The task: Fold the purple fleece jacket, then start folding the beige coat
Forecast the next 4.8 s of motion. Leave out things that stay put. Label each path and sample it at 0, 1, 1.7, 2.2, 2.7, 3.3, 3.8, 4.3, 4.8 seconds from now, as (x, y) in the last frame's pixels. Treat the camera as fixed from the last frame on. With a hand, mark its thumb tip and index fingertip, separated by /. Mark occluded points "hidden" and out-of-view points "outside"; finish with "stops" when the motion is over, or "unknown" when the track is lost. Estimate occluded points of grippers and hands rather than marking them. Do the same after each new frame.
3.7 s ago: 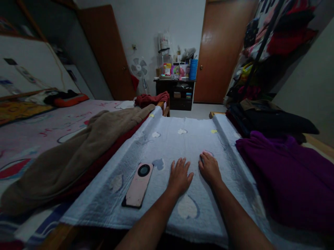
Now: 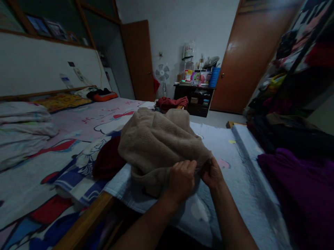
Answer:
beige fleece coat: (162, 146) (165, 150) (182, 139) (178, 144) (176, 142) (179, 142) (179, 146) (186, 154) (189, 157)
left hand: (191, 172)/(195, 167) (145, 148)/(139, 137) (210, 160)/(207, 146) (201, 168)/(212, 153) (188, 164)/(201, 150) (200, 147)/(200, 144) (218, 165)/(214, 153) (181, 148)/(188, 143) (191, 150)/(190, 149)
right hand: (205, 152)/(201, 150) (193, 161)/(203, 152) (220, 151)/(220, 143) (211, 184)/(228, 158) (222, 189)/(225, 163) (240, 164)/(233, 146) (246, 162)/(247, 150) (241, 183)/(239, 178) (227, 150)/(236, 149)

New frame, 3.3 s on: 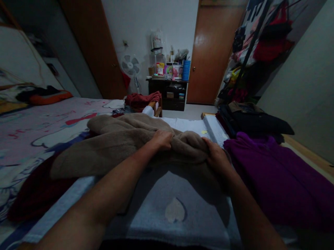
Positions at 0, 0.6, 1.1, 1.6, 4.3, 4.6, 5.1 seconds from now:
beige fleece coat: (144, 144) (145, 148) (155, 155) (157, 159) (172, 165) (168, 164) (173, 162)
left hand: (171, 144)/(171, 140) (189, 159)/(186, 148) (152, 148)/(161, 141) (163, 149)/(161, 148) (166, 140)/(164, 136) (151, 127)/(150, 128) (146, 133)/(141, 128)
right hand: (207, 155)/(201, 138) (214, 151)/(214, 139) (210, 173)/(209, 167) (195, 143)/(205, 140) (198, 165)/(205, 148) (197, 150)/(201, 131) (200, 141)/(206, 129)

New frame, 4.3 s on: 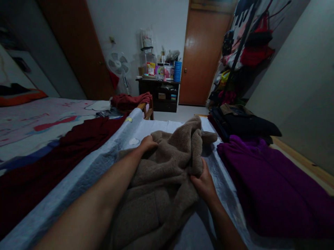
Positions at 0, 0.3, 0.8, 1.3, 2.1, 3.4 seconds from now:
beige fleece coat: (163, 175) (158, 175) (164, 173) (165, 170) (169, 167) (185, 173)
left hand: (157, 146)/(155, 142) (139, 133)/(138, 134) (132, 141)/(126, 135) (141, 161)/(133, 155) (159, 205)/(153, 188) (158, 219)/(168, 192)
right hand: (192, 175)/(199, 155) (191, 158)/(195, 137) (194, 147)/(199, 134) (185, 189)/(193, 163) (200, 189)/(204, 168) (221, 160)/(216, 145)

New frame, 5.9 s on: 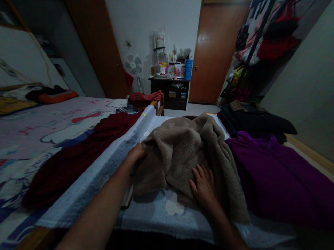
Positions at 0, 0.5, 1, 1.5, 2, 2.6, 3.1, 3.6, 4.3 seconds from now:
beige fleece coat: (188, 153) (190, 153) (197, 154) (194, 155) (186, 155) (186, 157) (186, 156) (187, 156) (184, 163)
right hand: (191, 180)/(192, 169) (192, 179)/(192, 169) (192, 180)/(192, 169) (185, 190)/(188, 173) (211, 192)/(208, 175) (222, 174)/(226, 166) (213, 173)/(215, 163) (213, 157)/(218, 160) (247, 148)/(247, 144)

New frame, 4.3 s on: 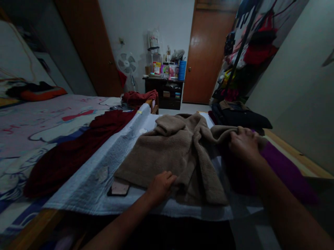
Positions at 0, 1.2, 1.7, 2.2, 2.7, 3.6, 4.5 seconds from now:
beige fleece coat: (177, 154) (176, 159) (176, 157) (170, 156) (170, 154) stops
left hand: (169, 187)/(177, 181) (163, 136)/(159, 131) unknown
right hand: (230, 138)/(230, 136) (198, 170)/(197, 156) (206, 169)/(204, 156) (206, 153)/(202, 143) (205, 155)/(202, 146) (232, 139)/(230, 139) (221, 147)/(220, 141)

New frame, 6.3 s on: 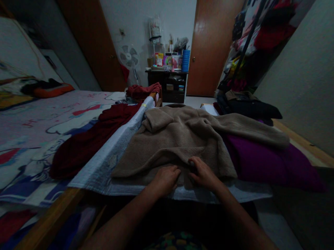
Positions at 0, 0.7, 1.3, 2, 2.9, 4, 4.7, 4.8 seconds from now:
left hand: (178, 184)/(181, 177) (174, 173)/(178, 172) (176, 174)/(179, 173) (176, 185)/(182, 178) (178, 183)/(185, 178) (180, 171)/(181, 171) (157, 158)/(151, 147) (152, 153)/(145, 144)
right hand: (191, 174)/(187, 161) (189, 185)/(187, 181) (176, 188)/(171, 185) (211, 177)/(202, 172) (228, 176)/(222, 175) (195, 161)/(197, 151) (178, 158)/(181, 148) (179, 158)/(181, 148)

